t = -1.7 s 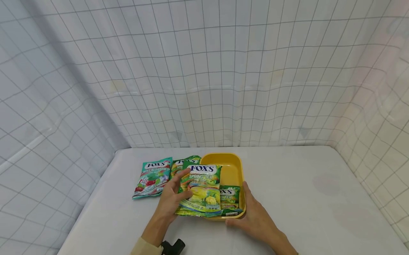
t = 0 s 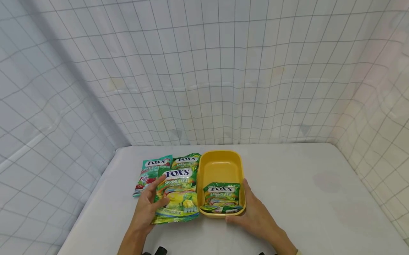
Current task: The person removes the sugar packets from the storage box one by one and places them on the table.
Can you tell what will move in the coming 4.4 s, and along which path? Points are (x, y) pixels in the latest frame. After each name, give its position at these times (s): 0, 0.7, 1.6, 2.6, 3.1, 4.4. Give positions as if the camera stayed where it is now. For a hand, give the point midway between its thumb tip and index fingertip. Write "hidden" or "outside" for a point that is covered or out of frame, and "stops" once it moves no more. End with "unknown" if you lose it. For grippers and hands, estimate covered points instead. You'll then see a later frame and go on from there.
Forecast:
green Fox's Spring Tea candy packet: (176, 195) (170, 201) (181, 206) stops
left hand: (162, 185) (157, 190) (167, 197) (166, 198) (157, 194) (179, 182)

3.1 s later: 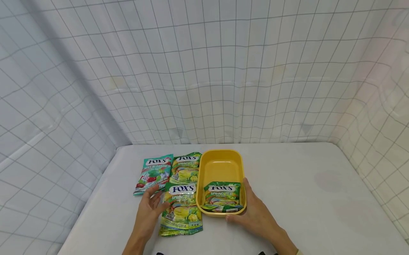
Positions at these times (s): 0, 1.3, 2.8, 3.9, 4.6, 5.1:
left hand: (158, 193) (179, 181) (206, 180) (212, 183) (212, 182) (209, 180)

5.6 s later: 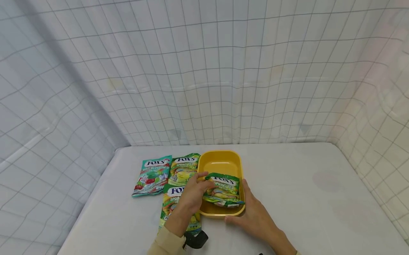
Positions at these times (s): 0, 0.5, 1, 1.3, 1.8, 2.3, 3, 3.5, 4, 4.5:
green Fox's Spring Tea candy packet: (222, 190) (223, 189) (222, 189) (223, 188) (224, 189) (224, 191) (221, 189) (216, 187) (208, 186) (198, 188)
left hand: (205, 177) (210, 178) (211, 175) (209, 170) (211, 175) (214, 185) (210, 186) (204, 183) (196, 182) (185, 181)

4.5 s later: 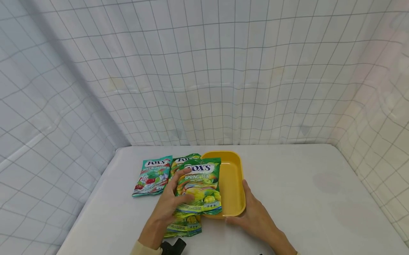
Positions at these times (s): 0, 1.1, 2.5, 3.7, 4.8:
green Fox's Spring Tea candy packet: (199, 188) (178, 193) (149, 201) (144, 211) (148, 213)
left hand: (186, 181) (165, 182) (136, 190) (134, 200) (138, 204)

